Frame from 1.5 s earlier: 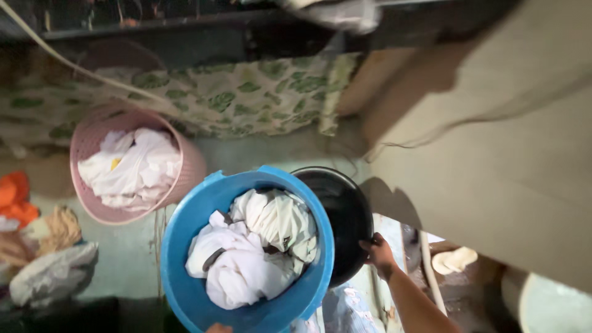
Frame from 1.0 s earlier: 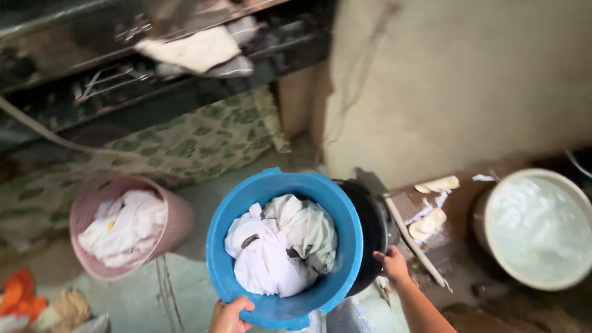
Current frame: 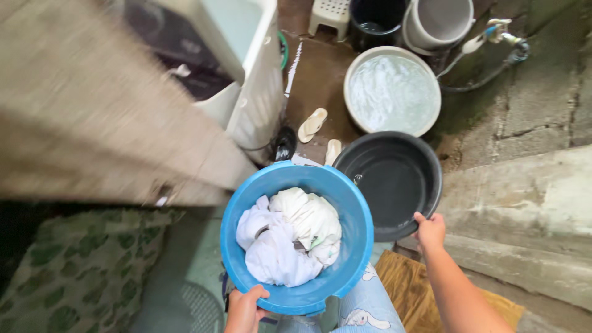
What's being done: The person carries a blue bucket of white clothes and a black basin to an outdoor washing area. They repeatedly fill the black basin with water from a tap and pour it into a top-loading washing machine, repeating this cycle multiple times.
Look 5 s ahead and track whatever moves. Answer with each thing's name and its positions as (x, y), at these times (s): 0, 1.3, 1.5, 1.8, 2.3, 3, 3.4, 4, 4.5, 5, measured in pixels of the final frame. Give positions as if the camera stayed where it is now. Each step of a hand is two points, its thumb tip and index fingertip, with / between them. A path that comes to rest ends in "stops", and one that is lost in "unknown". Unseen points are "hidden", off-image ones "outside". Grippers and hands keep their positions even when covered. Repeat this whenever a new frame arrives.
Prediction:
blue bucket of white clothes: (296, 237) (304, 159) (302, 127) (310, 53) outside outside outside (260, 6) (269, 13) (309, 24)
black basin: (388, 185) (391, 85) (398, 72) (415, 44) (400, 12) outside outside (345, 16) (374, 21) (376, 38)
left hand: (264, 291)/(266, 285) (278, 207)/(279, 206) (272, 172)/(274, 172) (273, 104)/(273, 103) outside outside/(259, 0) (259, 11)/(256, 19) (260, 20)/(261, 25) (268, 31)/(269, 34) (301, 43)/(301, 46)
right hand: (416, 212)/(423, 217) (419, 115)/(435, 100) (416, 104)/(428, 97) (416, 83)/(426, 81) (403, 22)/(410, 21) outside outside (375, 13)/(379, 13) (399, 29)/(406, 28) (404, 41)/(409, 42)

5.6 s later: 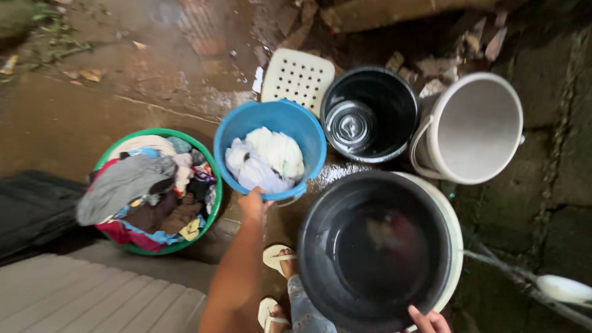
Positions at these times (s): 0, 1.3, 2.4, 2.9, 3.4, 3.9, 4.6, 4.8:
blue bucket of white clothes: (270, 151) (237, 164) stops
black basin: (374, 252) (292, 263) (275, 249) (259, 287) (242, 303) (248, 287) (250, 276) (251, 278)
left hand: (261, 189)/(256, 186) (275, 260)/(279, 260) (263, 265)/(268, 264) (224, 326)/(230, 321) outside (224, 317)/(231, 305) (229, 298)/(234, 289) (230, 294)/(239, 287)
right hand: (411, 308)/(415, 308) (367, 251)/(359, 246) (269, 274)/(264, 258) (294, 226)/(284, 223) (291, 274)/(293, 258) (281, 290)/(277, 278) (342, 240)/(338, 239) (290, 267)/(279, 261)

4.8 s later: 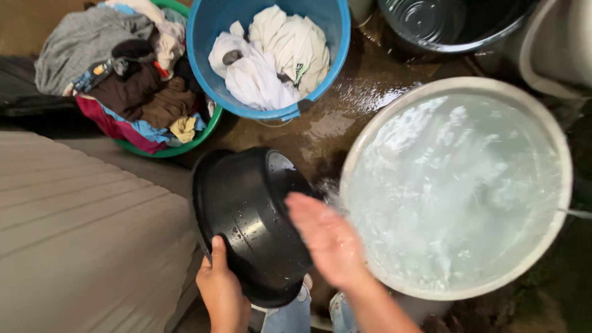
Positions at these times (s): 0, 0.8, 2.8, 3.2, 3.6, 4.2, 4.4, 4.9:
black basin: (254, 225) (248, 241) (250, 217) (260, 212) (257, 200) (254, 258) (248, 269) (404, 275)
left hand: (215, 239)/(231, 234) (182, 306)/(207, 297) (241, 236)/(245, 229) (235, 221)/(245, 215) (233, 214)/(244, 211) (201, 280)/(221, 273) (187, 314)/(205, 306) outside
right hand: (324, 220)/(307, 209) (312, 182)/(320, 160) (324, 243)/(324, 237) (452, 238)/(444, 232) (384, 205)/(370, 204) (293, 204)/(293, 175) (309, 200)/(299, 192) (575, 203)/(492, 206)

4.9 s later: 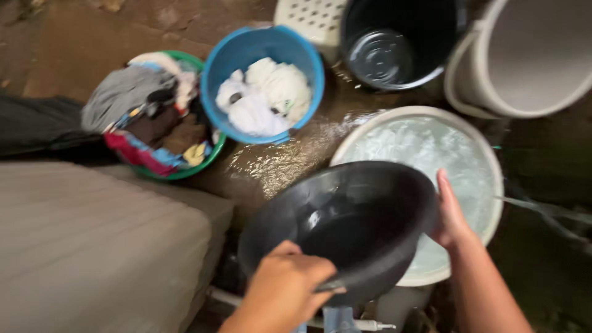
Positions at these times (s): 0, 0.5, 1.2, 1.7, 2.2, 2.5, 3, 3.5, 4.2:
black basin: (339, 233) (408, 204) (381, 157) (384, 170) (420, 146) (424, 151) (421, 174) (403, 192) (410, 211)
left hand: (331, 294)/(320, 281) (351, 218)/(341, 215) (348, 201)/(325, 170) (352, 209)/(328, 177) (378, 180)/(371, 142) (381, 187)/(381, 151) (380, 205)/(373, 177) (370, 198)/(365, 182) (363, 173)/(359, 182)
right hand: (438, 176)/(402, 187) (479, 249)/(479, 231) outside outside outside outside (425, 230)/(431, 225) (436, 221)/(437, 221) (459, 237)/(455, 240)

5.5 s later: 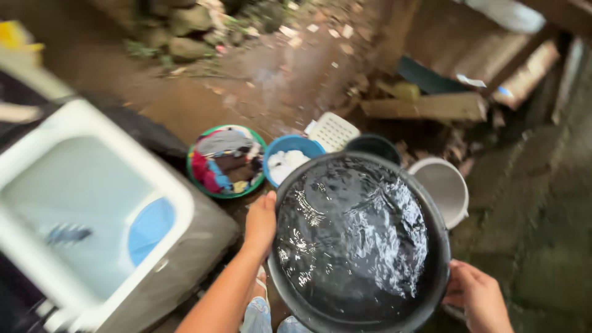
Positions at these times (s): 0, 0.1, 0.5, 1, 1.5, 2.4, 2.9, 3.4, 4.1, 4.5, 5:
black basin: (357, 242) (341, 234) (227, 204) (145, 214) (160, 210) (182, 197) (187, 192) (193, 197) (196, 201) (200, 202) (190, 200)
washing machine lid: (18, 296) (18, 296) (18, 296) (18, 296) (18, 296) outside outside (30, 214) (30, 214) (30, 214) outside
left hand: (271, 194)/(275, 204) (243, 185)/(251, 194) (86, 178)/(115, 185) outside/(29, 224) (24, 233)/(38, 236) outside outside outside outside outside (2, 200)/outside
right hand: (458, 268)/(444, 266) (449, 248)/(432, 247) (347, 179)/(332, 185) (233, 177)/(236, 179) (232, 171)/(243, 174) (233, 167)/(241, 160) (234, 168)/(243, 161) (239, 172)/(247, 165) (236, 174)/(244, 167) (240, 174)/(248, 168) (236, 176)/(244, 169)

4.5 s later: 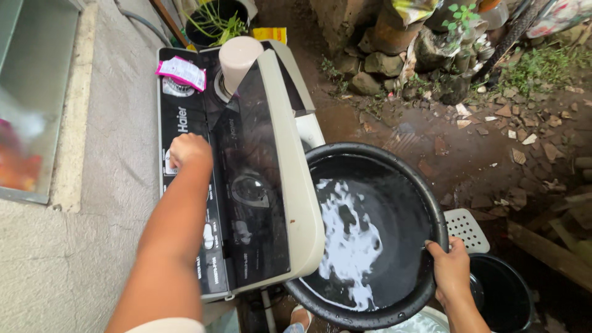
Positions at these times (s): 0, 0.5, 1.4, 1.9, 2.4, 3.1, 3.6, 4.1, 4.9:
black basin: (368, 237) (365, 232) (356, 233) (354, 225) (358, 209) (369, 194) (359, 187) (335, 173) (315, 158)
washing machine lid: (264, 176) (265, 170) (176, 183) stops
left hand: (202, 147)/(195, 150) (307, 181)/(287, 127) (277, 212)/(259, 188) (268, 185)/(271, 183) (278, 166)/(280, 160) (290, 162)/(293, 156) (290, 167)/(295, 163) (286, 159)/(293, 160) (246, 166)/(268, 149)
right hand: (428, 242)/(436, 239) (426, 243)/(435, 240) (424, 238)/(433, 234) (423, 234)/(432, 229) (427, 218)/(437, 211) (440, 190)/(452, 184) (424, 165)/(437, 159) (369, 161)/(383, 157) (362, 220)/(370, 217)

